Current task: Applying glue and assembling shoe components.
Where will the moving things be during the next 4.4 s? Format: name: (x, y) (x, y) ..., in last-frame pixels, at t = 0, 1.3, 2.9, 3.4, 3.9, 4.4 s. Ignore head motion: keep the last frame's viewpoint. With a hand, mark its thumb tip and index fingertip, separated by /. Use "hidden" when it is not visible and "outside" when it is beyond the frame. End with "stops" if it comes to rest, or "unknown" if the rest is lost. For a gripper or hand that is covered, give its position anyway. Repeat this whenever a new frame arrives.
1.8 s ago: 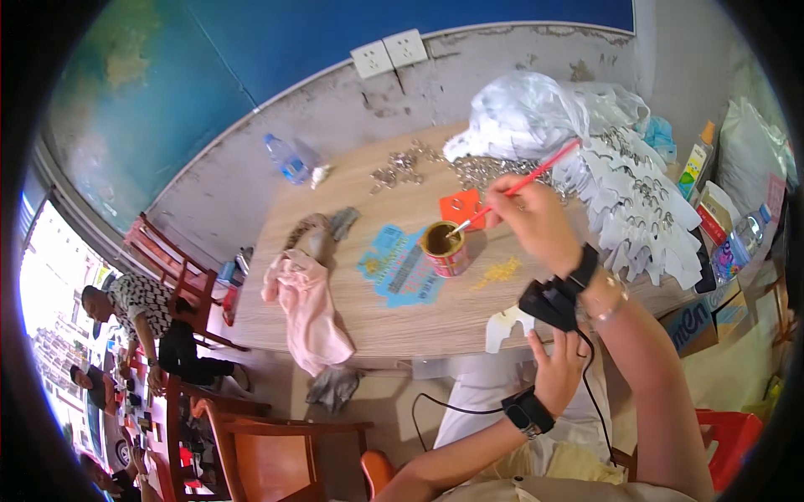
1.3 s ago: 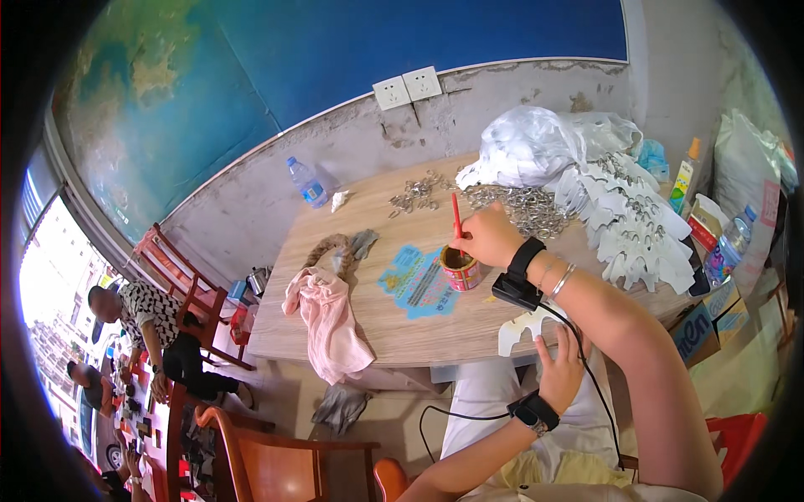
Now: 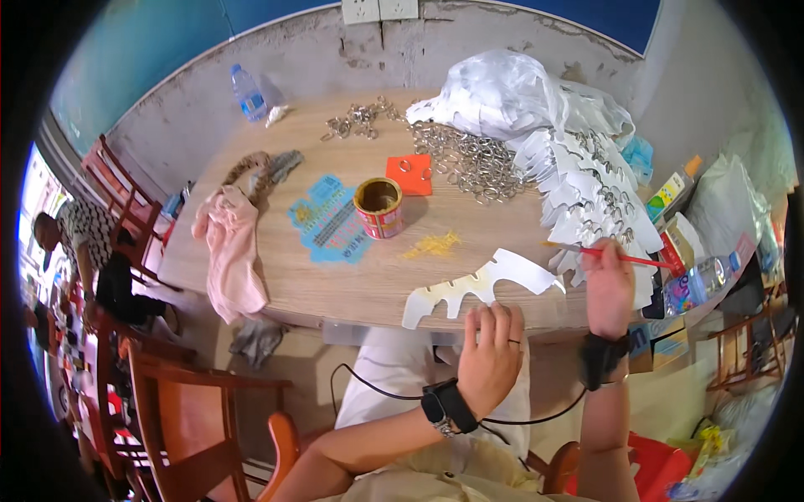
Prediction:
red-handled glue brush: (609, 255) (566, 254) stops
left hand: (516, 349)/(514, 307) (528, 342)/(528, 300) (529, 342)/(529, 295) unknown
right hand: (611, 249)/(599, 246) (537, 256)/(536, 263) (539, 250)/(535, 260) (541, 246)/(538, 258) (541, 246)/(538, 255) (536, 246)/(532, 254)

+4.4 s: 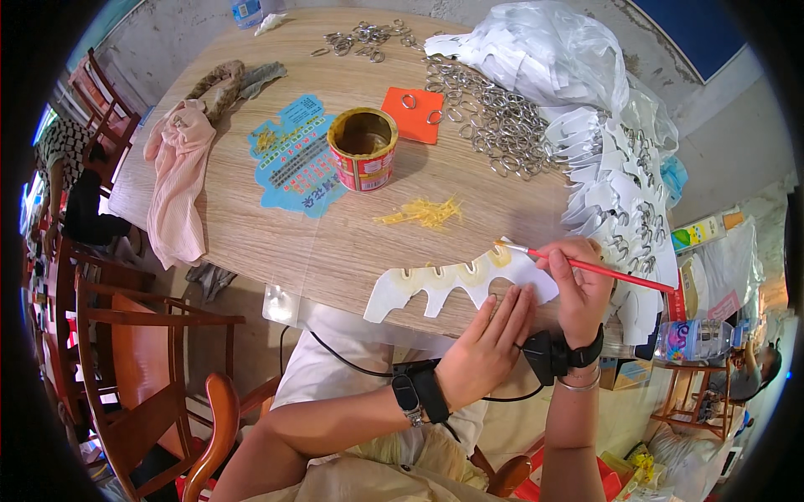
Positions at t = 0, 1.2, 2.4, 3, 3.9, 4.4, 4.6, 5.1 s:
red-handled glue brush: (588, 266) (594, 267) (596, 270) (563, 295) (571, 288) (579, 283) (570, 287) (577, 280)
right hand: (557, 251)/(548, 257) (562, 255)/(554, 266) (560, 263)/(552, 267) (520, 282)/(518, 283) (526, 283)/(526, 283) (533, 278)/(530, 282) (529, 283)/(528, 286) (542, 273)/(537, 277)

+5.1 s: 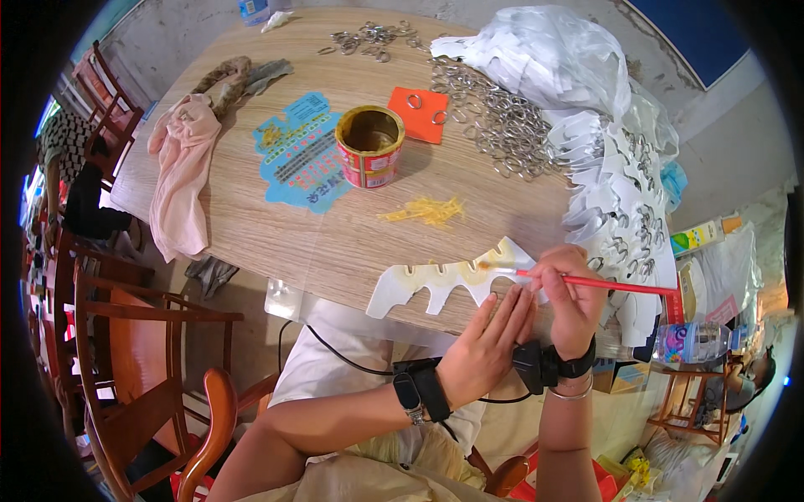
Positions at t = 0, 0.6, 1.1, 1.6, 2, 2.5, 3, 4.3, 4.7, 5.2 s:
red-handled glue brush: (578, 280) (599, 274) (593, 272) (596, 271) (595, 269) (609, 266) (544, 208) (536, 214) stops
white notched shoe piece: (470, 274) (471, 274) (470, 274) (471, 274) (472, 271) (477, 263) (484, 258) (477, 289) (474, 326) (489, 369)
left hand: (512, 350)/(528, 302) (513, 349)/(527, 301) (514, 348)/(527, 300) (513, 347)/(527, 301) (513, 344)/(528, 299) (514, 341)/(536, 301) (484, 382)/(496, 375) (357, 296)/(346, 292) (344, 337)/(336, 330) (348, 368)/(336, 355)
right hand: (543, 272)/(538, 276) (558, 262)/(556, 267) (555, 260)/(551, 264) (552, 259)/(548, 262) (553, 258)/(548, 267) (574, 232)/(561, 225) (530, 185)/(510, 201) (563, 327)/(567, 319) (565, 373)/(570, 365) (577, 411)/(580, 401)

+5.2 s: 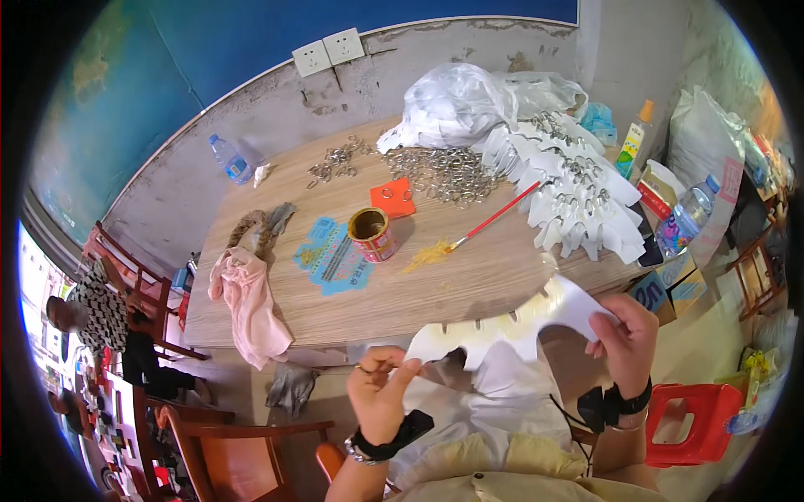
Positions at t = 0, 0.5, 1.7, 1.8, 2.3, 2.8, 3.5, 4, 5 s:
white notched shoe piece: (513, 329) (453, 374) (534, 439) (534, 442) (505, 442) (490, 386) (545, 436) (581, 435) (461, 296)
left hand: (414, 364)/(404, 359) (321, 393)/(306, 390) (345, 443)/(356, 439) (347, 447)/(353, 444) (332, 447)/(326, 445) (373, 399)/(359, 392) (398, 458)/(386, 449) (388, 476)/(385, 462) (393, 329)/(385, 326)
right hand: (589, 320)/(590, 314) (558, 360)/(565, 352) (648, 375)/(644, 380) (646, 381)/(642, 387) (620, 409)/(607, 398) (609, 365)/(611, 360) (662, 373)/(657, 375) (663, 392)/(659, 389) (560, 266)/(551, 257)

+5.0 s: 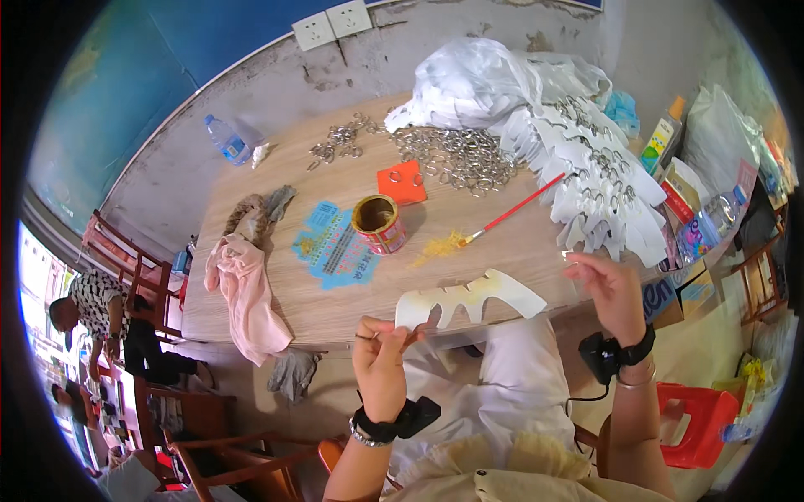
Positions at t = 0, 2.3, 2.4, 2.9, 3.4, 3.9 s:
left hand: (399, 332)/(390, 329) (408, 311)/(403, 309) (408, 311)/(403, 308) (405, 311)/(401, 308) (405, 312)/(403, 310) (411, 319)/(409, 317)
right hand: (581, 268)/(571, 258) (444, 179)/(449, 169) (445, 178)/(449, 169) (437, 181)/(445, 176) (433, 107)/(434, 107) (373, 144)/(375, 148)

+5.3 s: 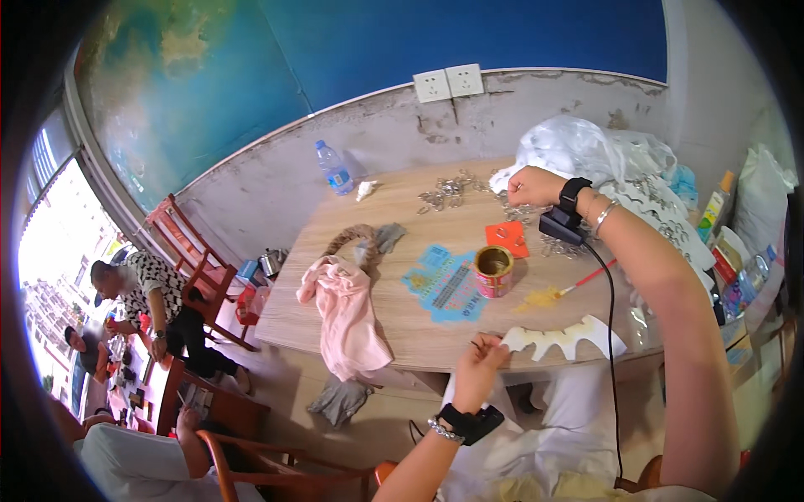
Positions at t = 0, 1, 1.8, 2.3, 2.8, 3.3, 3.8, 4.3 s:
white notched shoe piece: (565, 338) (564, 362) (544, 366) (564, 360) (565, 360) (558, 372) (545, 391) (531, 425)
bunch of metal rings: (507, 201) (484, 331) stops
single metal ring: hidden hidden (518, 294) (588, 326) (611, 351) (595, 370) (574, 393) (545, 418)
left hand: (503, 346)/(500, 345) (515, 393)/(513, 390) (503, 397)/(501, 390) (526, 402)/(535, 391) (527, 402)/(536, 400) (505, 422)/(518, 422) (499, 433)/(515, 431) (510, 448)/(524, 446)
right hand: (509, 205)/(516, 202) (493, 320)/(485, 317) (526, 292)/(514, 292) (603, 328)/(586, 307) (616, 345)/(608, 340) (564, 435)/(563, 421) (542, 441)/(537, 440) (550, 414)/(554, 402)

